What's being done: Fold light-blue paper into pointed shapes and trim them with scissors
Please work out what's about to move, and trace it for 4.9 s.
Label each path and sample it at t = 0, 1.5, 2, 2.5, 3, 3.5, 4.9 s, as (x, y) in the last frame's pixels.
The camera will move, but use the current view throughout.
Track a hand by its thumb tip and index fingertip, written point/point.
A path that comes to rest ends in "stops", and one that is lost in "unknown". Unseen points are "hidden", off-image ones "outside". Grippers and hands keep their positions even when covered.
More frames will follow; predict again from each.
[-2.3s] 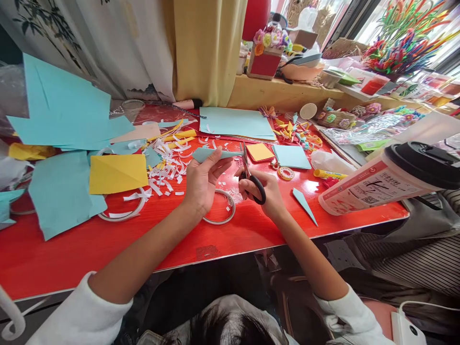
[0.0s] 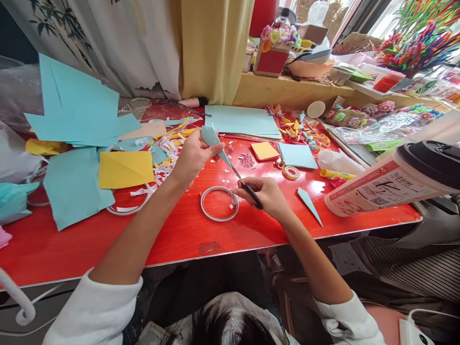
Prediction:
black-handled scissors: (244, 185) (239, 155) (237, 155) (234, 158) (232, 159) (237, 155) (241, 155)
folded light-blue pointed paper: (214, 143) (226, 179) hidden hidden hidden hidden hidden
left hand: (229, 146)/(218, 140) (229, 155)/(228, 154) (216, 152)/(219, 146) (214, 155)/(214, 156) (212, 151)/(212, 156) (192, 152)/(194, 156) (185, 156)/(192, 157)
right hand: (232, 193)/(243, 197) (226, 165)/(224, 138) (250, 159)/(249, 126) (247, 160)/(245, 126) (245, 161)/(240, 128) (253, 162)/(254, 129) (255, 161)/(254, 131)

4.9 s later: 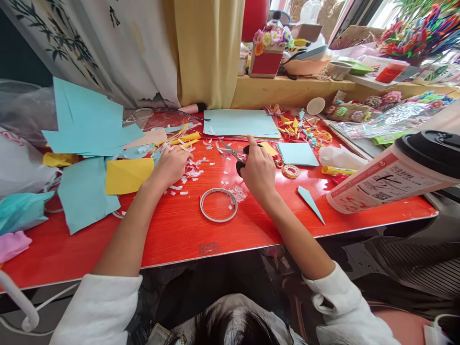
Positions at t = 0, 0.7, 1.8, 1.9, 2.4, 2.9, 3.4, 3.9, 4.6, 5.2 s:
black-handled scissors: (237, 156) (237, 157) (252, 148) (251, 148) (245, 170) (243, 172) (242, 179) stops
folded light-blue pointed paper: hidden hidden (225, 169) (227, 172) (214, 160) (216, 160) (224, 153) (229, 157) (228, 159) (225, 155)
left hand: (185, 160)/(192, 161) (186, 157)/(186, 157) (223, 165)/(226, 166) (231, 174)/(229, 179) (220, 163)/(218, 164) (223, 159)/(218, 159) (219, 161)/(220, 161) (221, 168)/(225, 165) (220, 163)/(224, 163) (220, 162)/(227, 157)
right hand: (251, 162)/(248, 133) (248, 164)/(247, 138) (232, 152)/(239, 137) (232, 152)/(237, 137) (245, 175)/(249, 156) (243, 163)/(243, 164) (225, 164)/(223, 170) (230, 168)/(226, 176) (230, 167)/(225, 173) (229, 161)/(228, 169)

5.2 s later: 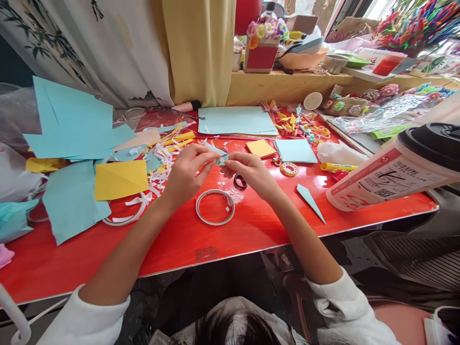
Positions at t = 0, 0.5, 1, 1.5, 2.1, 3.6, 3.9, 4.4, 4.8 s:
left hand: (215, 163)/(222, 157) (215, 167)/(219, 162) (216, 169)/(221, 165) (216, 168)/(222, 165) (216, 168)/(221, 166) (216, 164)/(222, 165) (218, 167)/(221, 164) (203, 149)/(202, 135) (216, 159)/(216, 158)
right hand: (224, 161)/(223, 169) (220, 169)/(224, 173) (224, 166)/(224, 173) (227, 167)/(227, 174) (227, 168)/(226, 173) (229, 168)/(228, 173) (225, 163)/(224, 170) stops

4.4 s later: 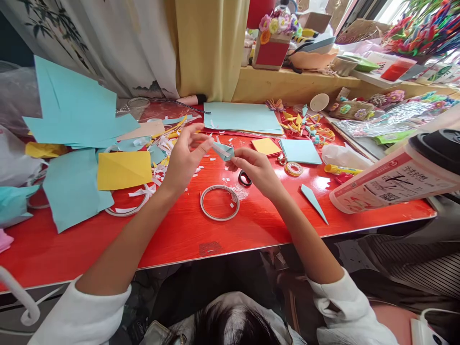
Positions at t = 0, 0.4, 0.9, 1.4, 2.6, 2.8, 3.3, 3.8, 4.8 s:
folded light-blue pointed paper: (223, 150) (228, 155) (227, 155) (227, 155) (228, 144) (230, 145) (232, 145) (231, 148) (232, 144)
left hand: (212, 143)/(212, 129) (225, 154)/(225, 153) (223, 155)/(222, 154) (223, 161)/(228, 159) (221, 159)/(226, 156) (222, 161)/(228, 155) (221, 162)/(226, 159) (221, 164)/(226, 162) (224, 158)/(225, 162)
right hand: (234, 159)/(230, 164) (234, 157)/(231, 162) (232, 158)/(227, 161) (229, 159)/(226, 161) (230, 158)/(227, 164) (229, 160)/(225, 164) (230, 163)/(226, 171) (229, 164)/(227, 174) (231, 163)/(223, 166)

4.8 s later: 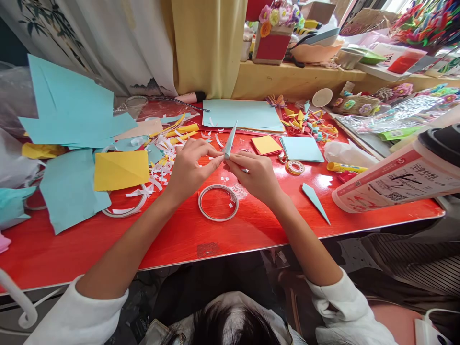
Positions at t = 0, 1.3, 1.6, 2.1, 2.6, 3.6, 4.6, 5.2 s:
folded light-blue pointed paper: (230, 142) (229, 143) (227, 145) (222, 153) (265, 206) (265, 206) (266, 202) (264, 205)
folded light-blue pointed paper: (314, 200) (314, 200) (314, 200) (314, 200) (314, 200) (301, 194) (287, 200) (285, 200)
left hand: (221, 157)/(222, 161) (222, 158)/(223, 163) (219, 159)/(219, 162) (154, 133)/(158, 135) (164, 142)/(158, 135) (195, 152)/(192, 143) (259, 196)/(263, 194) (258, 196)/(256, 193)
right hand: (228, 162)/(220, 165) (230, 163)/(223, 167) (229, 163)/(223, 167) (232, 166)/(229, 172) (299, 211)/(297, 224) (315, 204)/(310, 196) (317, 203)/(314, 200) (276, 226)/(267, 213)

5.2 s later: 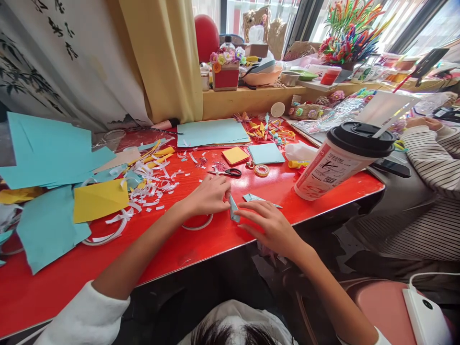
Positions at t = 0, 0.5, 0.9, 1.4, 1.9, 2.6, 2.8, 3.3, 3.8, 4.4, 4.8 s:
folded light-blue pointed paper: (234, 208) (226, 207) (224, 213) stops
light-blue square paper sheet: (266, 153) (266, 153) (266, 153) (262, 149) (270, 130) (181, 180) (183, 185) (189, 195) (199, 205) (194, 203) (199, 210)
left hand: (229, 201)/(227, 199) (217, 190)/(218, 194) (212, 181)/(221, 182) (195, 173)/(201, 171) (197, 174)/(201, 172) (175, 157)/(175, 152) (176, 157)/(179, 160) (183, 168)/(188, 167) (185, 180)/(191, 186) (186, 175)/(186, 180) (187, 184)/(186, 188)
right hand: (243, 224)/(234, 214) (240, 224)/(232, 215) (247, 226)/(239, 218) (251, 157)/(258, 152) (270, 134)/(268, 136) (179, 161)/(183, 165) (181, 165)/(186, 171) (184, 173)/(188, 180) (191, 183)/(202, 189) (189, 181)/(193, 185) (191, 187)/(202, 192)

